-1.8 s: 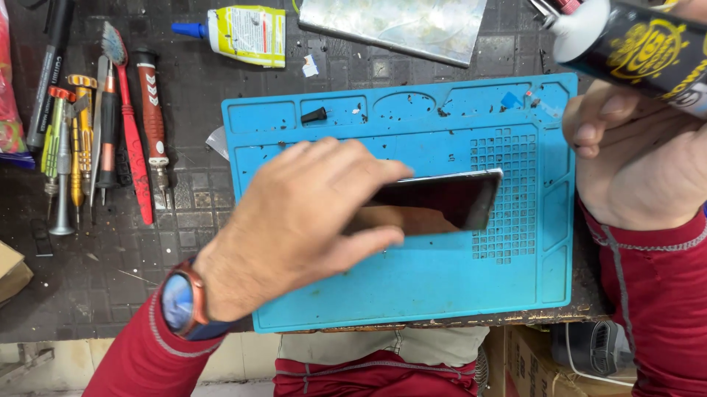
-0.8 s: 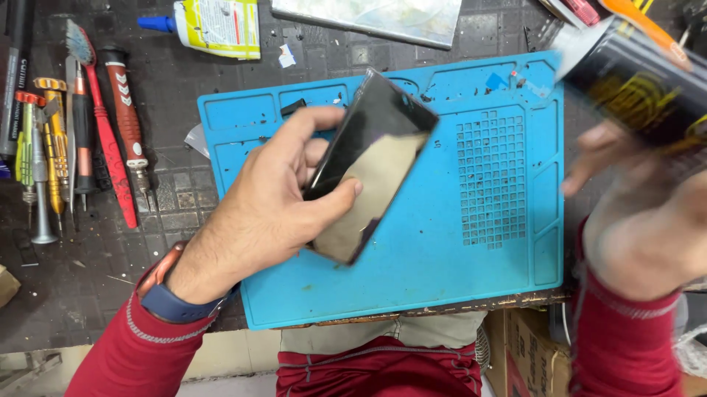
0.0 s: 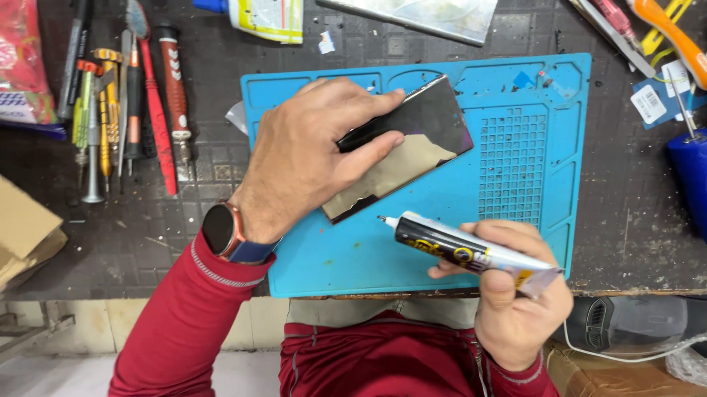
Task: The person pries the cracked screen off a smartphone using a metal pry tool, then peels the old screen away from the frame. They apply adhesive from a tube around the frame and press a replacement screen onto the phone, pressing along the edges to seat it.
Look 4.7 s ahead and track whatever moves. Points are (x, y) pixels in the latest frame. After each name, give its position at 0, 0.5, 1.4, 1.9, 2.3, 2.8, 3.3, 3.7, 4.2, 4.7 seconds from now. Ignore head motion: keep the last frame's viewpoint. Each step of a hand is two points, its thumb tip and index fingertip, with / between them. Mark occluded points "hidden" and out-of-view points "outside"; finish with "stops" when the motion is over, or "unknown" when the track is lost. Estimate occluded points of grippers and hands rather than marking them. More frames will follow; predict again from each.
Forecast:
black and silver adhesive tube: (470, 251) (421, 257) (406, 256) (412, 255) (417, 254) (427, 254) (433, 255) (434, 255) (439, 252) (451, 249)
right hand: (497, 277)/(490, 228) (437, 278)/(438, 234) (412, 276)/(425, 233) (416, 277)/(430, 234) (421, 275)/(438, 234) (430, 273)/(448, 233) (438, 276)/(455, 235) (439, 276)/(455, 237) (445, 274)/(461, 235) (453, 274)/(470, 232)

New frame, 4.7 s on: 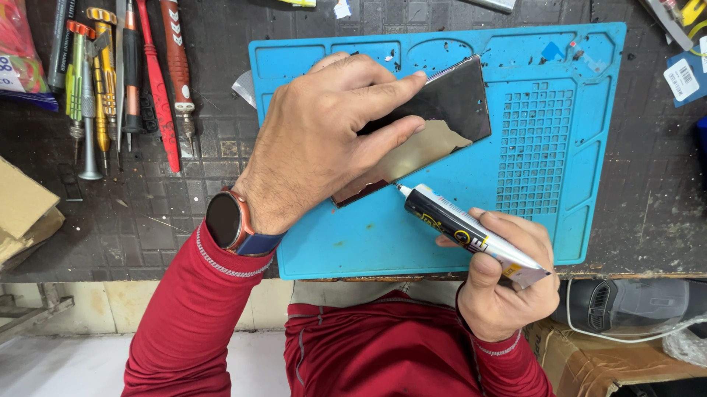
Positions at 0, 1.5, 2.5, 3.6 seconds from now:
black and silver adhesive tube: (472, 233) (489, 229) (508, 225) (525, 218)
right hand: (475, 258)/(491, 216) (499, 257)/(515, 216) (518, 256)/(532, 215) (540, 245)/(555, 204)

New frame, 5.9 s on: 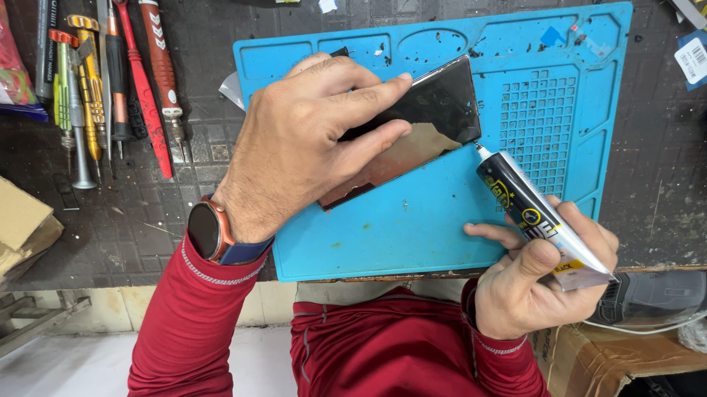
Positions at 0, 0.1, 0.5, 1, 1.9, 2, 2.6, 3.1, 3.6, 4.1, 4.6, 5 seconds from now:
black smartphone: (392, 133) (392, 134) (390, 135) (411, 96) (419, 84) (422, 82) (423, 81) (421, 85) (419, 84) (419, 86) stops
black and silver adhesive tube: (536, 217) (535, 217) (523, 223) (591, 232) (522, 217) (511, 221) (494, 220) (492, 219) (502, 219) (511, 217) (518, 218) (527, 217)
right hand: (550, 247)/(569, 211) (549, 248)/(566, 211) (541, 254)/(556, 215) (645, 268)/(613, 221) (544, 245)/(548, 201) (535, 248)/(540, 205) (512, 245)/(524, 203) (508, 241)/(521, 200) (519, 242)/(529, 203) (529, 243)/(538, 203) (538, 245)/(545, 204) (545, 245)/(553, 205)

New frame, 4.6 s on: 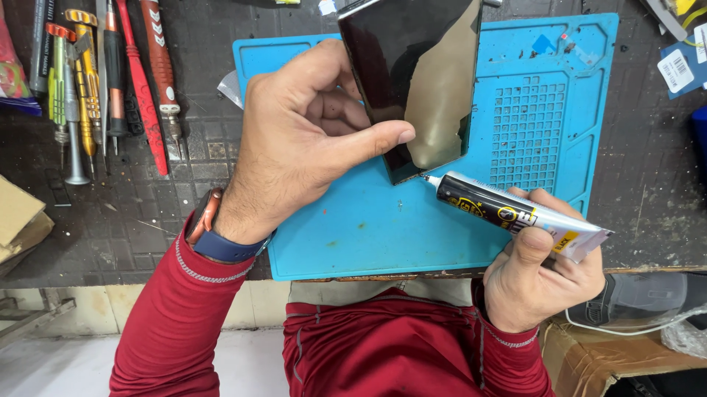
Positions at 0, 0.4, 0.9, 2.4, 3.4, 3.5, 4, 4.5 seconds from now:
black smartphone: (415, 85) (415, 85) (409, 86) (404, 85) (393, 89) (393, 89) (389, 90) (387, 94)
black and silver adhesive tube: (515, 214) (523, 213) (528, 211) (545, 207) (540, 207) (540, 207) (538, 206) (533, 207)
left hand: (405, 132)/(365, 103) (404, 133)/(366, 100) (398, 132)/(378, 82) (393, 129)/(373, 75) (383, 133)/(363, 84) (383, 133)/(363, 84) (381, 133)/(360, 85) (378, 138)/(357, 92)
right hand: (535, 240)/(541, 201) (542, 239)/(549, 201) (547, 239)/(552, 201) (566, 231)/(576, 195) (557, 234)/(577, 198) (559, 235)/(578, 198) (556, 232)/(576, 196) (549, 232)/(572, 197)

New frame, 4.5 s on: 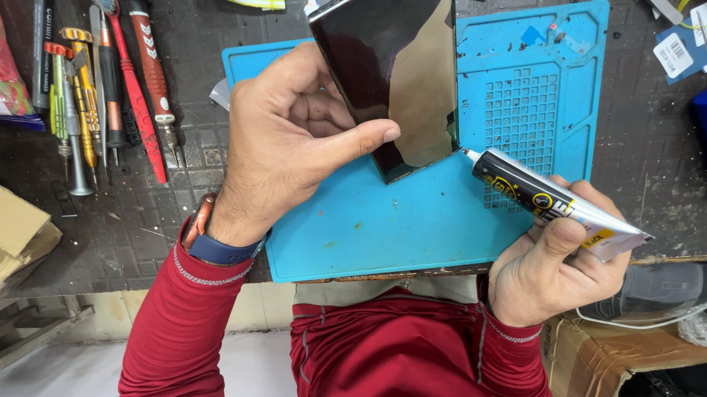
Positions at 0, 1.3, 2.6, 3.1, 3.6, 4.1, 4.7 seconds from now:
black smartphone: (395, 85) (376, 176) (374, 96) (375, 90) stops
black and silver adhesive tube: (550, 202) (582, 226) hidden (494, 194) (482, 190) (482, 190) (490, 190)
left hand: (386, 131)/(364, 83) (360, 165)/(363, 136) (368, 149)/(367, 76) (367, 146)/(366, 79) (366, 146)/(364, 81) (365, 147)/(364, 67) (362, 146)/(361, 66)
right hand: (568, 228)/(591, 191) (621, 261)/(608, 219) outside (523, 207)/(519, 176) (505, 202)/(504, 176) (504, 198)/(505, 175) (513, 196)/(511, 174)

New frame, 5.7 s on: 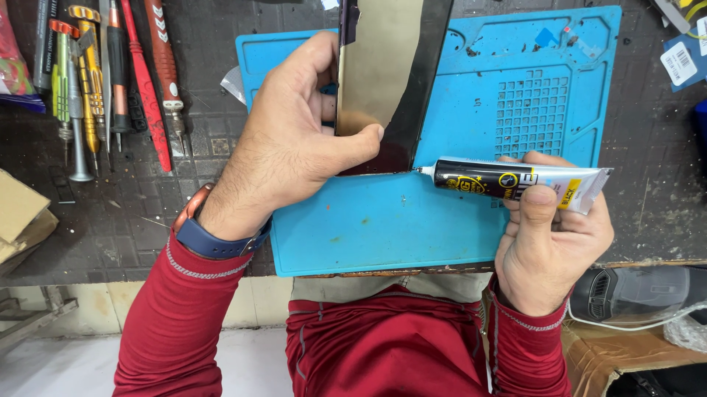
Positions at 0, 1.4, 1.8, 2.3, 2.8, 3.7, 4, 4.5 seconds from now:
black smartphone: (388, 72) (414, 111) stops
black and silver adhesive tube: (514, 182) (450, 215) (447, 215) (451, 213) (460, 211) (476, 208) (481, 206) (492, 205)
left hand: (376, 130)/(377, 57) (370, 133)/(392, 64) (369, 134)/(393, 65) stops
right hand: (539, 188)/(535, 167) (463, 230)/(476, 207) (459, 227)/(472, 205) (462, 227)/(477, 205) (471, 226)/(486, 204) (489, 223)/(504, 202) (494, 222)/(507, 200) (503, 223)/(519, 200)

